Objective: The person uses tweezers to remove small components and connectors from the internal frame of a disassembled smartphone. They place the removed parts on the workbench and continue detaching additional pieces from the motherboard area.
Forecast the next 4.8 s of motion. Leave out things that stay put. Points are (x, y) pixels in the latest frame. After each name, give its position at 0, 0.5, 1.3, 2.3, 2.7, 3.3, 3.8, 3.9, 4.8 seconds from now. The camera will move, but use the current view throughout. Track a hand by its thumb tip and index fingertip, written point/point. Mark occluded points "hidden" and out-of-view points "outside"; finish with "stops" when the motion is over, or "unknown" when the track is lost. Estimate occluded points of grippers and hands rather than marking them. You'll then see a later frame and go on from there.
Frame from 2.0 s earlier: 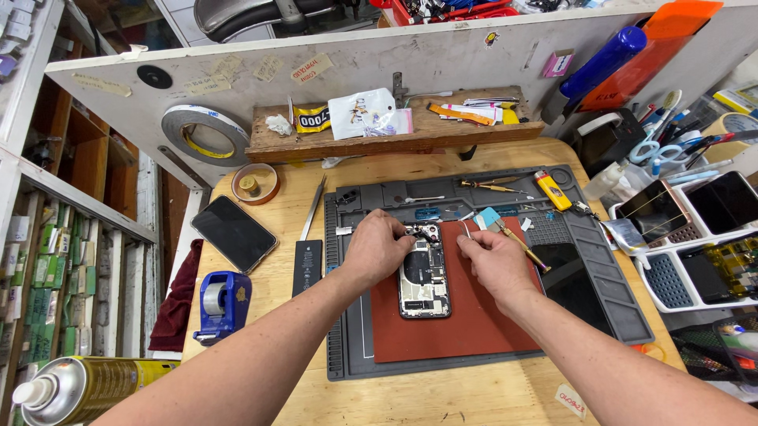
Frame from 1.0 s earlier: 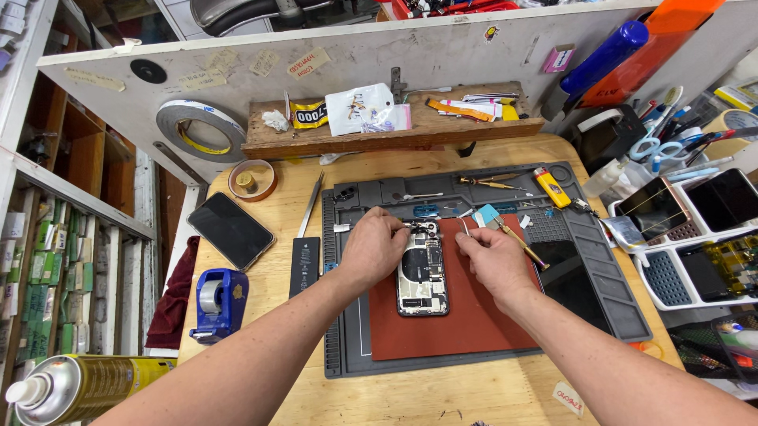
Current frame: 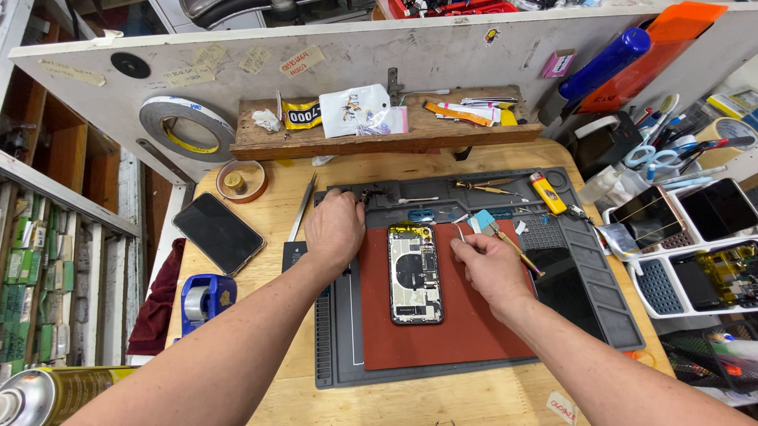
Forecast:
metal tweezers: (462, 235) (459, 236) (447, 253) (454, 243) (455, 242) (444, 222) stops
left hand: (359, 205)/(352, 212) (364, 225)/(363, 226) (394, 261)/(397, 265) (388, 236)/(409, 239) (384, 229)/(410, 238) (389, 235)/(415, 242) (416, 253)/(419, 251) stops
right hand: (453, 243)/(451, 250) (452, 245)/(451, 252) (440, 264)/(433, 272) (442, 254)/(439, 253) (444, 253)/(442, 252) (432, 233)/(439, 225) (431, 229)/(436, 226) (431, 229)/(437, 228) (428, 232)/(432, 233)

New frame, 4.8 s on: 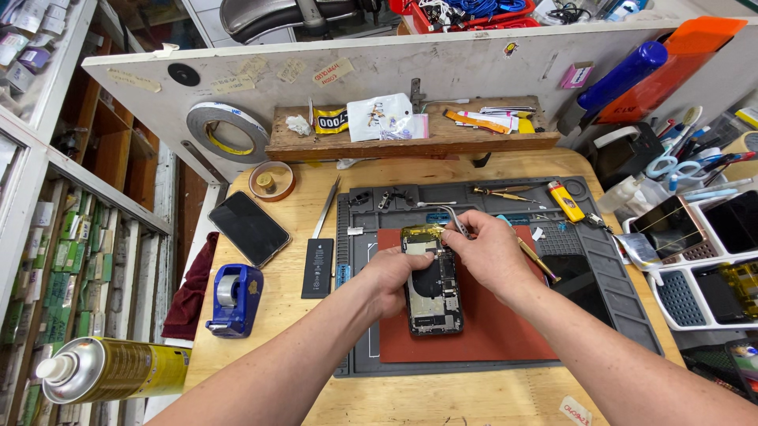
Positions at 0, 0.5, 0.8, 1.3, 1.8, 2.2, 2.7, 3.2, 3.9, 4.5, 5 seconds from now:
metal tweezers: (457, 222) (457, 224) (456, 225) (472, 248) (475, 251) (473, 254) (474, 255) (477, 265) stops
left hand: (431, 255)/(437, 251) (433, 255)/(436, 251) (432, 253)/(435, 249) (424, 240)/(432, 245) (422, 244)/(432, 247) (421, 247)/(430, 249) (423, 246)/(431, 251) (431, 250)/(433, 252) (431, 251)/(430, 253) stops
right hand: (445, 233)/(448, 235) (445, 234)/(446, 236) (443, 237)/(447, 237) (455, 255)/(449, 258) (455, 256)/(451, 259) (452, 259)/(448, 261) (453, 259)/(449, 261) (457, 268)/(451, 270) stops

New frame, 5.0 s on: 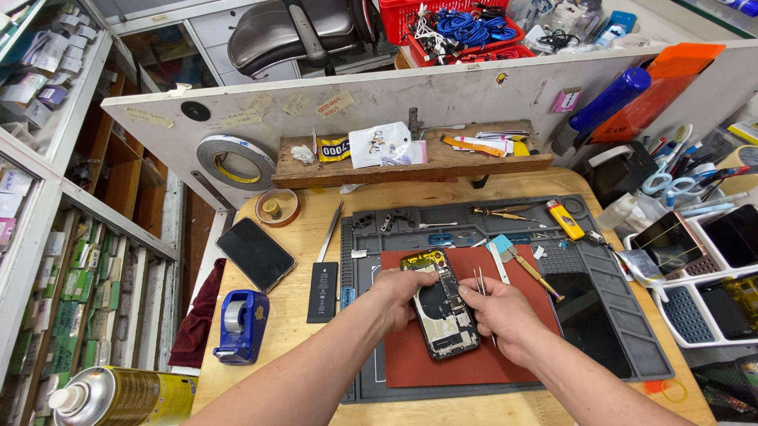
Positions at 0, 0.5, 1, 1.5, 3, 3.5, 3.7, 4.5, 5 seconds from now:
opened smartphone frame: (439, 304) (441, 295) (438, 289) stops
metal tweezers: (481, 284) (483, 276) (474, 269) (482, 280) (480, 282) (458, 297) (451, 298) (465, 291) (460, 284)
left hand: (436, 273)/(430, 274) (430, 272)/(424, 273) (411, 280)/(410, 272) (414, 287)/(409, 285) (424, 300)/(403, 245) (426, 306)/(403, 249) (427, 307)/(403, 249) stops
right hand: (463, 288)/(457, 289) (465, 282)/(460, 283) (460, 279)/(459, 280) (482, 286)/(479, 292) (475, 295)/(474, 270) (465, 309)/(462, 278) (462, 311)/(456, 280) (465, 300)/(464, 270) (464, 299)/(454, 264)

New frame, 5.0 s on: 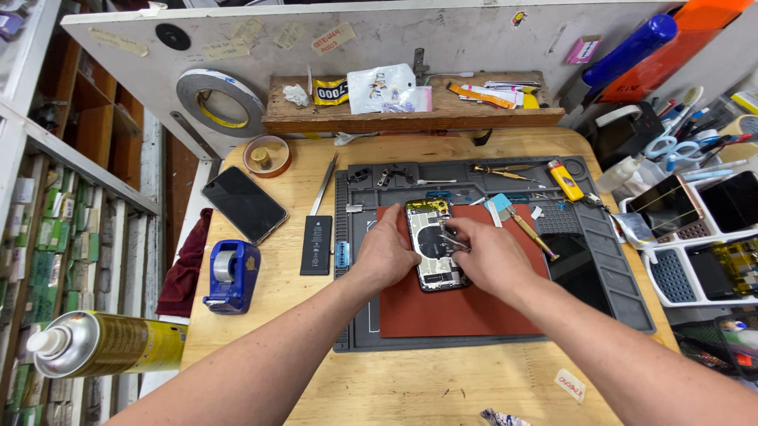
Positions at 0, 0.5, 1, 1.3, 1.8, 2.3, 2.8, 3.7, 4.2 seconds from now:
metal tweezers: (455, 240) (464, 240) (473, 243) (474, 238) (463, 250) stops
left hand: (416, 263)/(391, 202) (439, 268)/(442, 240) (448, 286)/(450, 253) (457, 298)/(453, 255) (449, 292)/(453, 258) stops
right hand: (458, 256)/(450, 221) (459, 257)/(453, 228) (463, 256)/(457, 239) (472, 246)/(467, 239) (470, 256)/(466, 248) stops

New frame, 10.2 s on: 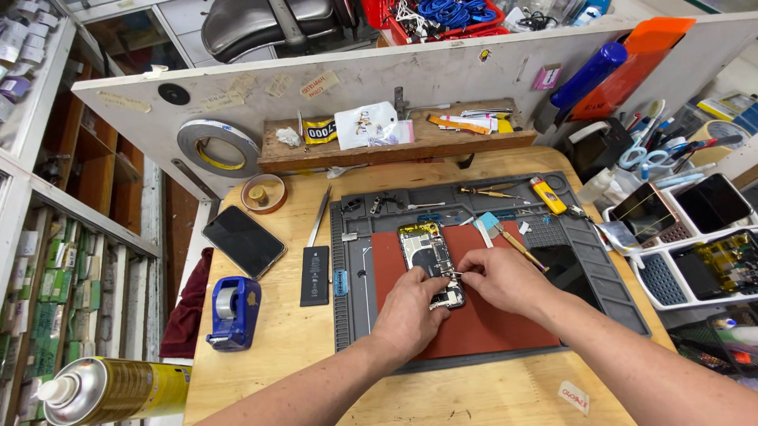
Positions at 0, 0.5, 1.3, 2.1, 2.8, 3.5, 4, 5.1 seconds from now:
opened smartphone frame: (430, 266) (430, 266) (430, 266) (430, 263) (415, 254) (412, 258) (414, 265) (423, 261)
metal tweezers: (458, 273) (457, 271) (458, 268) (478, 264) (452, 268) (470, 265) (443, 253) (446, 231)
left hand: (446, 314)/(446, 280) (446, 317)/(447, 283) (445, 318)/(446, 283) (414, 243)/(411, 255) (409, 242)/(398, 252) (409, 252)/(418, 251) (415, 259)/(419, 253) (417, 241)/(423, 241)
right hand: (464, 277)/(463, 274) (463, 274)/(461, 271) (461, 270)/(465, 269) (461, 273)/(457, 270) (430, 275)/(427, 271) (468, 275)/(472, 268) (442, 261)/(441, 252) (447, 239)/(446, 241)

